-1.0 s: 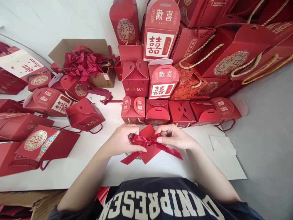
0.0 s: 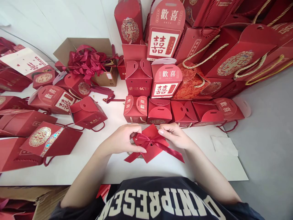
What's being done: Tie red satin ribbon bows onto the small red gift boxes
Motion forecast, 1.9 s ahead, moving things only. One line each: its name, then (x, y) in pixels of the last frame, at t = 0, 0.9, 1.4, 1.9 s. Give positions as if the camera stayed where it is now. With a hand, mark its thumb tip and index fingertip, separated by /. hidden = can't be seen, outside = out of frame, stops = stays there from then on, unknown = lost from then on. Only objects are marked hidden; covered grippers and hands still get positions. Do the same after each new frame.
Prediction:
left hand: (147, 152)/(138, 142) (151, 140)/(147, 140) (151, 140)/(148, 139) (133, 125)/(137, 125)
right hand: (159, 132)/(168, 139) (157, 132)/(164, 139) (154, 130)/(164, 134) (168, 124)/(163, 121)

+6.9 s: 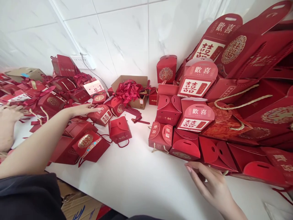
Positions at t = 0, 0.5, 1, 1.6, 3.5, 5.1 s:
red gift box with white double-happiness label: hidden (107, 120) (117, 125) (143, 105) (151, 107) (151, 107)
small red gift box with red cord handle: (120, 130) (120, 130) (120, 130) (120, 130) (139, 81) (150, 91)
right hand: (191, 170)/(188, 167) (190, 171)/(188, 169) (189, 171)/(186, 169) (188, 170)/(185, 169) (186, 171)/(183, 172) (184, 174)/(181, 175)

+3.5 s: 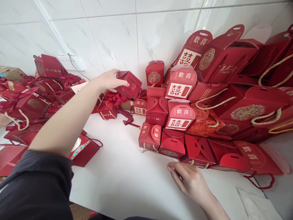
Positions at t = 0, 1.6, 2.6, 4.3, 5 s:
small red gift box with red cord handle: (129, 84) (139, 94) stops
red gift box with shiny gold emblem: (84, 150) (83, 150) (120, 146) stops
small red gift box with gold emblem: (108, 111) (108, 111) (108, 111) hidden (137, 117)
left hand: (129, 84)/(123, 75) (85, 150)/(78, 135) (132, 126)/(133, 120) unknown

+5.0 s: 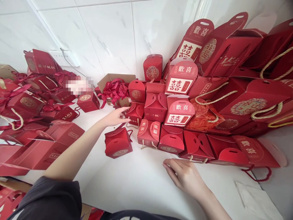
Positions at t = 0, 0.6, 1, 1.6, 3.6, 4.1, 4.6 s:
red gift box with shiny gold emblem: (118, 143) (118, 143) (118, 143) (119, 143) hidden (278, 147) (278, 147)
red gift box with white double-happiness label: (42, 155) (42, 155) (42, 155) (42, 155) hidden hidden (124, 147)
left hand: (131, 120)/(132, 107) (125, 117)/(126, 107) (129, 120)/(131, 113) (121, 142)/(118, 134) unknown

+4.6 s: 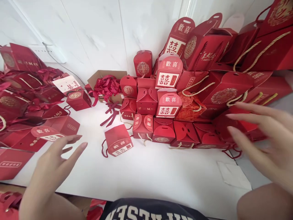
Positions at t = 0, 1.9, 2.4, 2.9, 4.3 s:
red gift box with white double-happiness label: (118, 141) (209, 124) (218, 121) stops
red gift box with white double-happiness label: (58, 129) (61, 129) (131, 145) (172, 160) (192, 123)
red gift box with gold lettering: (25, 139) (25, 139) (25, 139) (25, 139) (159, 120)
left hand: (84, 145)/(78, 141) (74, 129)/(43, 126) (123, 160)/(125, 127) (139, 162)/(147, 136) (156, 149)/(146, 111)
right hand: (233, 130)/(233, 117) (215, 116)/(225, 104) (187, 163)/(187, 124) (189, 169)/(171, 136) (217, 134)/(213, 115)

